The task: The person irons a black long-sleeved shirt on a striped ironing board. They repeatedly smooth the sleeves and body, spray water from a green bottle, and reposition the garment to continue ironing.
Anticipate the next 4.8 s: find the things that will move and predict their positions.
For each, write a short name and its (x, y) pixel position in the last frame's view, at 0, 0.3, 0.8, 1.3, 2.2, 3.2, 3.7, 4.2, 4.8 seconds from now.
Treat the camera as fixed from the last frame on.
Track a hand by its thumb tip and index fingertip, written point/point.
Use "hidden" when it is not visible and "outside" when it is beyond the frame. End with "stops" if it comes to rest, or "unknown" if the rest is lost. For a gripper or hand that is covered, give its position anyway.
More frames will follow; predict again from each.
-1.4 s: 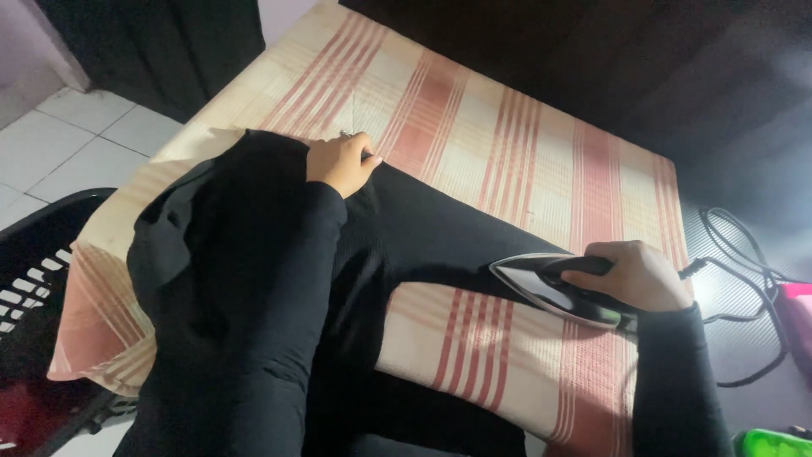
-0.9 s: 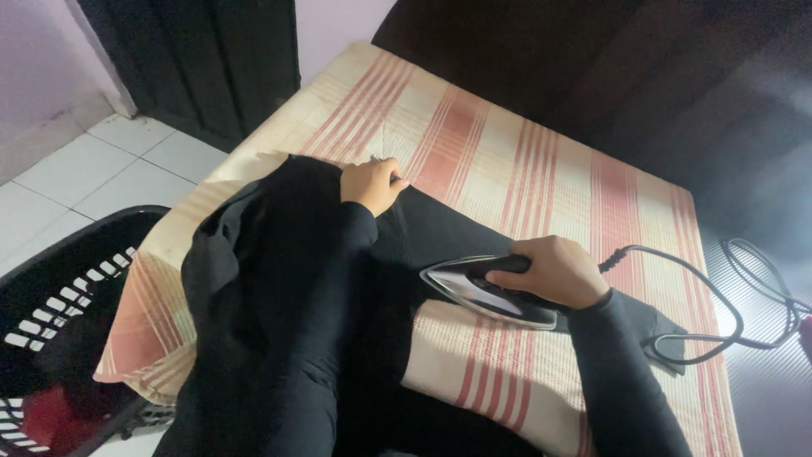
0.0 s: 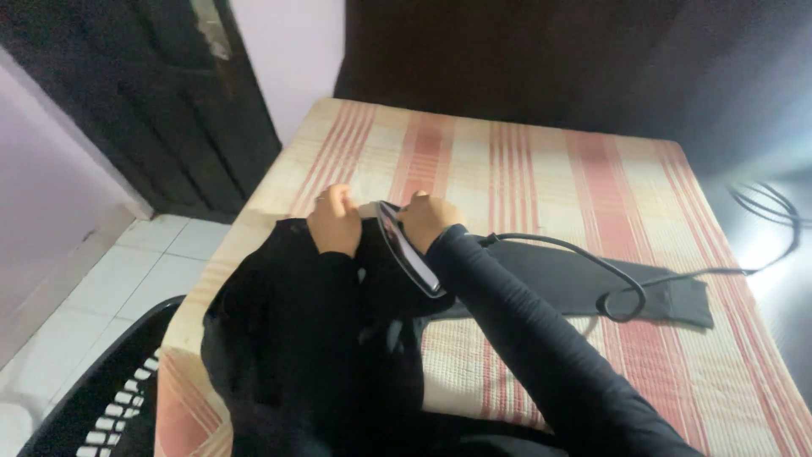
black and silver clothes iron: (414, 256) (445, 258) (618, 292) (619, 294) (691, 296) (523, 266) (441, 247) (471, 292) (596, 267)
black long-sleeved shirt: (324, 324) (339, 307) (351, 310) (349, 305) (349, 309) (359, 324) (352, 327) (350, 329) (352, 313)
left hand: (347, 199)/(347, 195) (382, 210)/(374, 201) (396, 228)/(396, 216) (392, 225)/(390, 217) (388, 224)/(383, 219) (382, 216)/(374, 219) (369, 210)/(366, 214) (382, 212)/(371, 218) (384, 225)/(374, 225)
right hand: (386, 213)/(412, 212) (440, 226)/(453, 231) (612, 246)/(636, 256) (619, 253)/(640, 263) (700, 255)/(729, 270) (505, 233)/(537, 236) (420, 218)/(454, 217) (447, 266)/(477, 264) (579, 235)/(611, 238)

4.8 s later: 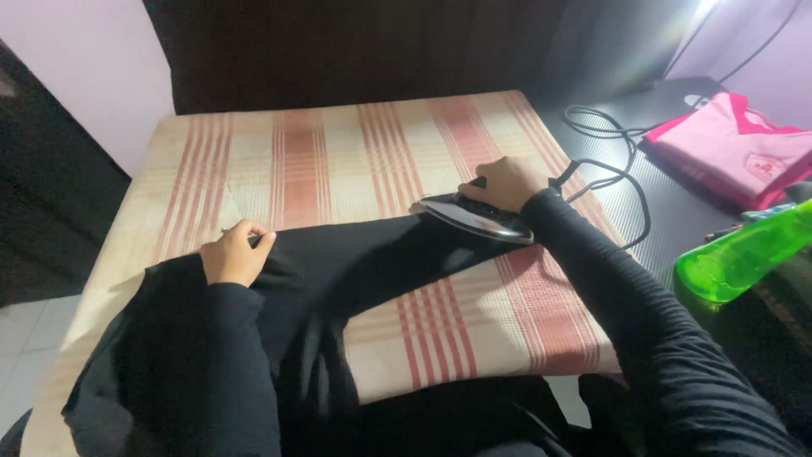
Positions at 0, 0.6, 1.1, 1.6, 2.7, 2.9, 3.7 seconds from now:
black and silver clothes iron: (480, 216) (591, 111) (622, 110) hidden hidden hidden hidden
black long-sleeved shirt: (266, 336) (277, 320) (274, 326) (255, 363) (263, 373) (269, 370) (293, 354)
left hand: (272, 235)/(262, 239) (280, 235)/(270, 238) (274, 234)/(263, 237) (85, 331)/(65, 335) outside outside outside
right hand: (458, 191)/(485, 186) (621, 94)/(617, 114) (645, 113)/(640, 124) (458, 188)/(457, 186) (280, 250)/(273, 220) (272, 253)/(277, 233) (335, 220)/(336, 212)

